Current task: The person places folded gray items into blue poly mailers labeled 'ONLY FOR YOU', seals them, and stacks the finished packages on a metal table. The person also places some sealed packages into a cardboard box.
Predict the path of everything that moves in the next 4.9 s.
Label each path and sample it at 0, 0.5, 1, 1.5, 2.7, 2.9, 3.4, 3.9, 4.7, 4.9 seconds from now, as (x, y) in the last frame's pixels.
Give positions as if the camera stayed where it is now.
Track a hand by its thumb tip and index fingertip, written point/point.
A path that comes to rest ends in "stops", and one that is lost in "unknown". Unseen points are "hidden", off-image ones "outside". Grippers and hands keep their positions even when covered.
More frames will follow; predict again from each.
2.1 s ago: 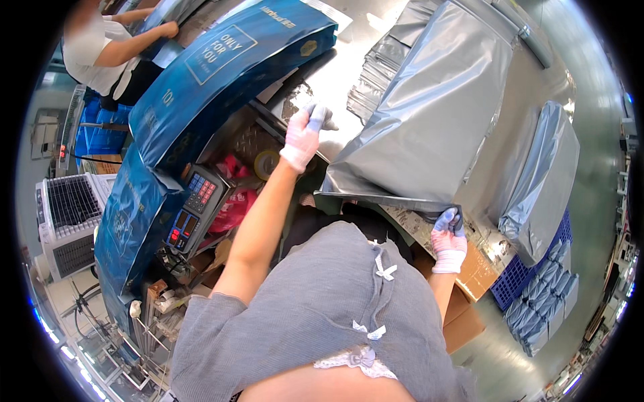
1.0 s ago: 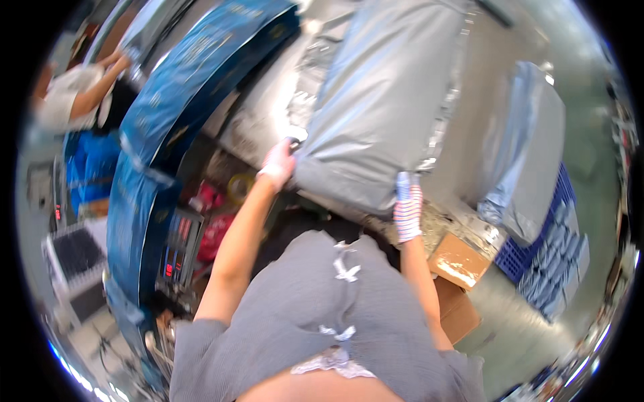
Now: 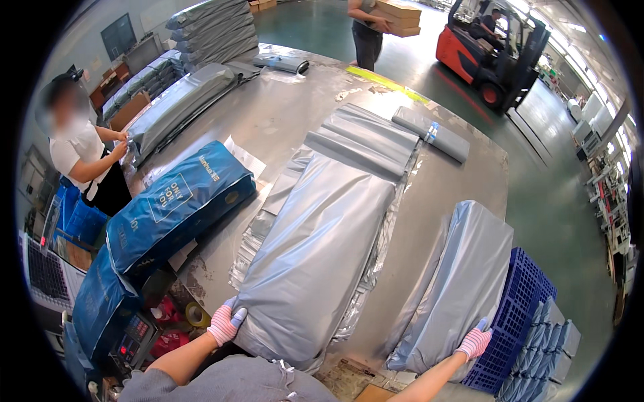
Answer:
filled gray poly mailer: (314, 256) (319, 260) (284, 274) (248, 326) (481, 268) (484, 262) (423, 346) stops
blue ONLY FOR YOU pack: (103, 312) (103, 312) (103, 312) (103, 312) (103, 312) (103, 312) (103, 312) (103, 312) (131, 289) (119, 301)
left hand: (245, 311)/(243, 298) (245, 307)/(246, 297) (245, 286)/(259, 291) (279, 310)/(284, 286) (454, 325)/(435, 300) (463, 317)/(450, 296) (301, 260)/(304, 258) (125, 280)/(122, 276) (107, 276)/(112, 287) (116, 294)/(128, 303)
right hand: (487, 319)/(491, 330) (484, 307)/(488, 315) (357, 306)/(354, 303) (362, 293)/(347, 283) (456, 361)/(453, 351) (427, 336)/(418, 331) (420, 314)/(411, 311) (228, 273)/(226, 276) (159, 298)/(167, 294) (153, 308)/(160, 302)

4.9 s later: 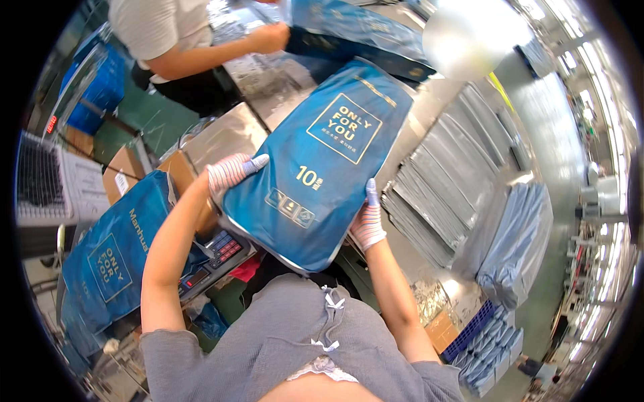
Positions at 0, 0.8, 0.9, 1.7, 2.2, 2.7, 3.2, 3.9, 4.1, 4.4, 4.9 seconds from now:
blue ONLY FOR YOU pack: (317, 166) (395, 189) (402, 195) (437, 220) (403, 224) (397, 243) (400, 238) (400, 238) (400, 238) hidden hidden
gray poly mailer: hidden hidden hidden hidden (494, 181) (494, 181) (497, 173) (479, 189) (430, 223) (416, 240) (439, 240)
left hand: (268, 157)/(266, 174) (354, 170)/(361, 166) (367, 174)/(368, 169) (377, 242)/(384, 219) (368, 208)/(366, 201) (382, 204)/(383, 203) (413, 144)/(423, 130) (373, 205)/(372, 197) (317, 267)/(315, 259) (304, 285)/(307, 280) (338, 261)/(337, 266)
right hand: (372, 181)/(348, 176) (446, 179)/(432, 168) (449, 180)/(437, 169) (448, 269)/(454, 239) (415, 256)/(412, 252) (459, 204)/(460, 204) (470, 205)/(471, 203) (424, 251)/(424, 249) (375, 313)/(374, 309) (356, 324)/(353, 316) (403, 295)/(395, 294)

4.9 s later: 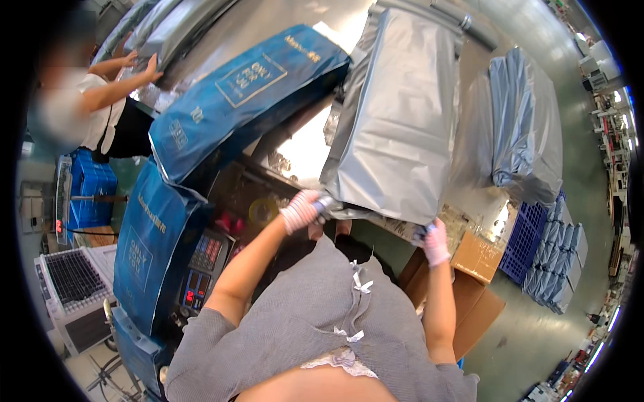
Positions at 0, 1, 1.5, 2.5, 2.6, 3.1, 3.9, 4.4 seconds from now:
gray poly mailer: (397, 121) (380, 150) (387, 157) (405, 121) (405, 119) (404, 109) (406, 107) (402, 99)
left hand: (331, 200)/(334, 207) (326, 218)/(338, 214) (314, 223)/(321, 221) (347, 168)/(362, 145) (335, 167)/(348, 144) (342, 147)/(345, 146) (338, 144)/(333, 145) (320, 148)/(333, 151)
right hand: (426, 216)/(419, 219) (329, 220)/(332, 214) (426, 331)/(429, 326) (458, 199)/(455, 200) (459, 197)/(456, 198) (462, 185)/(461, 184) (435, 157)/(435, 158) (440, 116)/(437, 116)

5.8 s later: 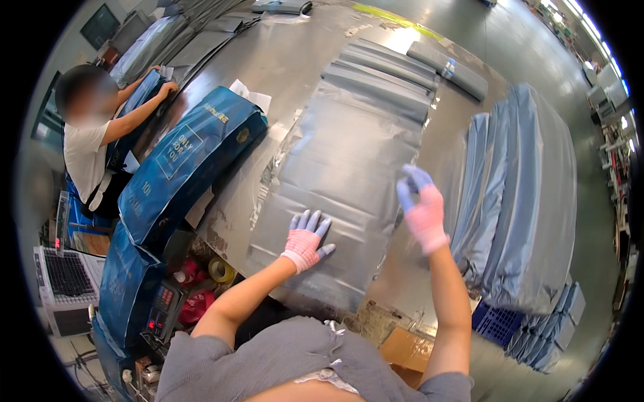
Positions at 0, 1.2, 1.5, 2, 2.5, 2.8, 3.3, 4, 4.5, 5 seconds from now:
blue ONLY FOR YOU pack: (189, 163) (189, 163) (189, 163) (189, 163) (209, 153) (218, 173) (180, 188) (172, 269) (251, 254) (260, 255)
gray poly mailer: (332, 196) (358, 111) (348, 107) (303, 126) stops
left hand: (332, 246)/(328, 219) (344, 155)/(341, 133) (321, 188)/(316, 163) (185, 181)/(176, 173) (149, 176)/(148, 180) (174, 194)/(175, 193) (134, 225)/(131, 174) (128, 269)/(123, 239) (225, 280)/(233, 273) (224, 268)/(248, 266)
right hand: (406, 186)/(411, 170) (359, 127)/(367, 104) (364, 201)/(376, 174) (377, 215)/(391, 193) (250, 246)/(246, 249) (215, 207)/(213, 207) (206, 176)/(209, 177) (222, 240)/(229, 230) (305, 317)/(305, 298) (301, 291)/(312, 277)

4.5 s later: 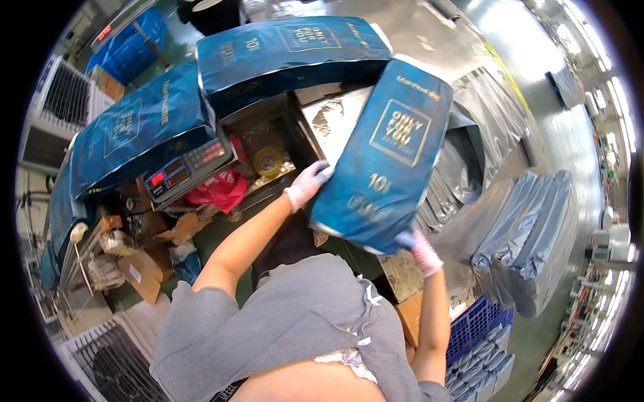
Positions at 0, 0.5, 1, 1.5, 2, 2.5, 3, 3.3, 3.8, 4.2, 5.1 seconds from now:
blue ONLY FOR YOU pack: (387, 156) (380, 163) (370, 171) (363, 169) (409, 196) (405, 202) (424, 185) (420, 197) (420, 197) hidden hidden
gray poly mailer: (488, 121) (488, 121) (488, 121) (488, 121) (488, 121) (488, 121) (488, 121) (484, 121) (470, 145) (422, 186) (398, 184)
left hand: (330, 167)/(332, 166) (335, 155)/(350, 168) (329, 152)/(339, 162) (318, 144)/(329, 151) (362, 172)/(367, 179) (359, 169)/(356, 167) (430, 123)/(429, 123) (437, 131)/(444, 118) (388, 165)/(389, 163) (323, 245)/(331, 242) (316, 201)/(323, 204)
right hand: (405, 232)/(401, 218) (391, 213)/(401, 207) (397, 201)/(403, 197) (386, 208)/(389, 212) (415, 262)/(414, 270) (433, 247)/(431, 251) (479, 187)/(479, 187) (476, 201)/(476, 200) (435, 234)/(432, 233) (357, 274)/(359, 268) (316, 206)/(323, 202)

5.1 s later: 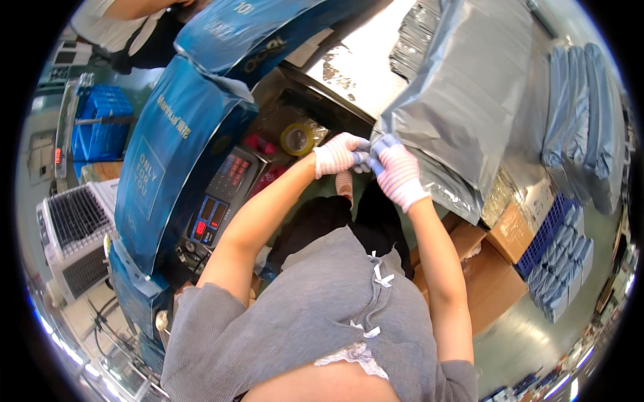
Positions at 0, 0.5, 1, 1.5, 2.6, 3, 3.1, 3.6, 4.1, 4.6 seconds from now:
gray poly mailer: (463, 106) (461, 113) (476, 63) (495, 47) (622, 136) stops
blue ONLY FOR YOU pack: (257, 25) (257, 25) (257, 25) (257, 25) (257, 25) (307, 16) (313, 10) outside (525, 19) (524, 61)
left hand: (369, 156)/(378, 156) (362, 133)/(387, 129) (408, 78)/(410, 84) (423, 81)/(441, 93) outside (242, 43)/(248, 47) (251, 24)/(263, 31) outside unknown
right hand: (373, 164)/(379, 157) (486, 263)/(502, 257) (511, 158)/(509, 151) (535, 72)/(532, 86) (536, 77)/(528, 72) (336, 18)/(312, 37) (343, 12)/(324, 26) outside (565, 45)/(560, 28) (561, 78)/(537, 63)

